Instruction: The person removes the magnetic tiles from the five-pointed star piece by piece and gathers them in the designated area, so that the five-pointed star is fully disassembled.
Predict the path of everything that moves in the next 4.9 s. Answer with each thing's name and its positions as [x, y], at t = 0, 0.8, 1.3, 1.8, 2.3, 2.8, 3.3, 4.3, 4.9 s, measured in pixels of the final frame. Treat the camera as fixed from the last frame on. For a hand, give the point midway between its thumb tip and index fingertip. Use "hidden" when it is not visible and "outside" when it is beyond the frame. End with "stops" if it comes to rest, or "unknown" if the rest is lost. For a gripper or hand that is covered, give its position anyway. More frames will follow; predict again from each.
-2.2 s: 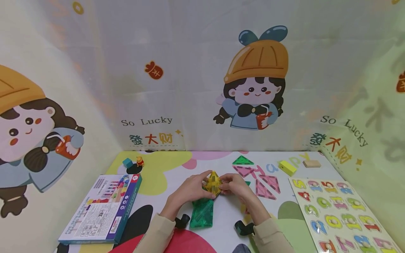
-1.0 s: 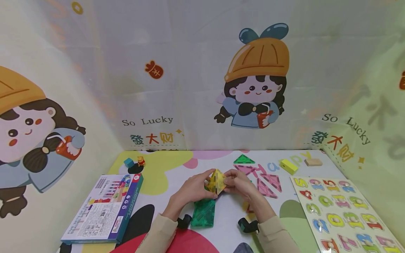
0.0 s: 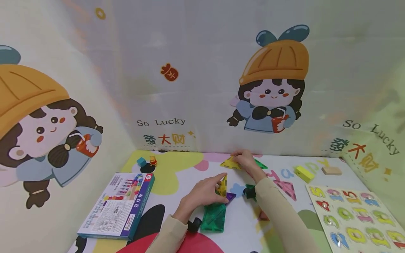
yellow triangular magnetic tile: [223, 186] [222, 186] [222, 186] [222, 186] [223, 186] [223, 186] [227, 183] [226, 176] [227, 174]
right hand: [233, 158] [231, 181] [224, 194] [224, 194] [224, 194] [225, 193] [231, 188] [232, 176] [236, 174]

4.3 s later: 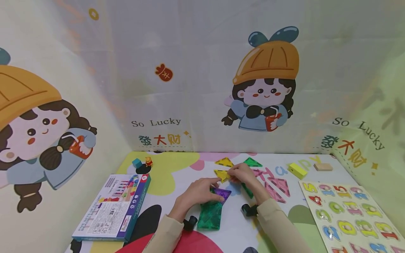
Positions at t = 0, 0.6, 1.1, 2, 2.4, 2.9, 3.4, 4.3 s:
light green triangular magnetic tile: hidden hidden hidden [213, 191] [210, 192] [210, 192] [206, 201] [208, 196]
left hand: [223, 191] [223, 192] [222, 193] [222, 194] [218, 191] [218, 194] [210, 195] [203, 196]
right hand: [228, 174] [231, 172] [224, 194] [226, 193] [227, 184] [228, 183] [218, 202] [214, 198]

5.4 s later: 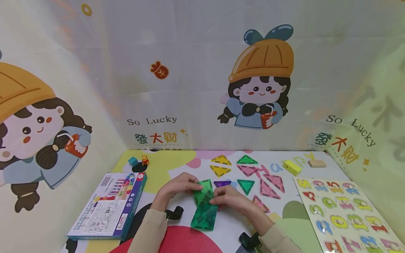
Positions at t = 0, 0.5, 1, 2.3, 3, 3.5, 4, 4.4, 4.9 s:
light green triangular magnetic tile: [206, 188] [199, 172] [194, 161] stops
light green triangular magnetic tile: [199, 198] [199, 198] [199, 198] [200, 203] [200, 203] [200, 203] [196, 191] [196, 179] [195, 176]
dark green triangular magnetic tile: [201, 213] [202, 216] [203, 217] [203, 217] [203, 218] [203, 219] [203, 222] stops
dark green triangular magnetic tile: [208, 222] [209, 224] [209, 225] [210, 226] [210, 227] [210, 228] [210, 231] stops
left hand: [201, 191] [194, 175] [188, 164] [198, 200] [198, 200] [197, 199] [189, 188] [190, 179] [188, 175]
right hand: [214, 204] [210, 206] [210, 207] [209, 207] [210, 209] [210, 210] [211, 213] stops

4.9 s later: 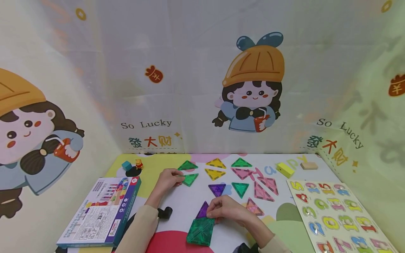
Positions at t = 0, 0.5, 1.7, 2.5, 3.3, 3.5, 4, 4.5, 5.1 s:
purple triangular magnetic tile: [203, 210] [203, 210] [199, 210] [195, 196] [192, 192] stops
left hand: [183, 179] [181, 178] [200, 205] [190, 195] [189, 202] [194, 214] [200, 226] stops

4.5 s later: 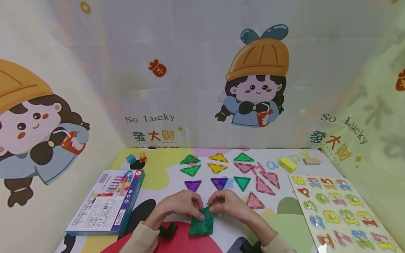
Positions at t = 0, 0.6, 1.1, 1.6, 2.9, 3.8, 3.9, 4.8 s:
dark green triangular magnetic tile: [199, 219] [198, 217] [198, 215] [191, 205] [168, 176] [163, 179] stops
dark green triangular magnetic tile: [206, 226] [206, 224] [205, 223] [202, 222] [202, 221] [207, 213] [206, 213] [192, 197]
left hand: [202, 218] [201, 216] [201, 212] [193, 204] [172, 179] [203, 212] [203, 212] [187, 197]
right hand: [208, 210] [208, 211] [208, 211] [209, 214] [209, 212] [213, 204] [213, 203] [217, 204]

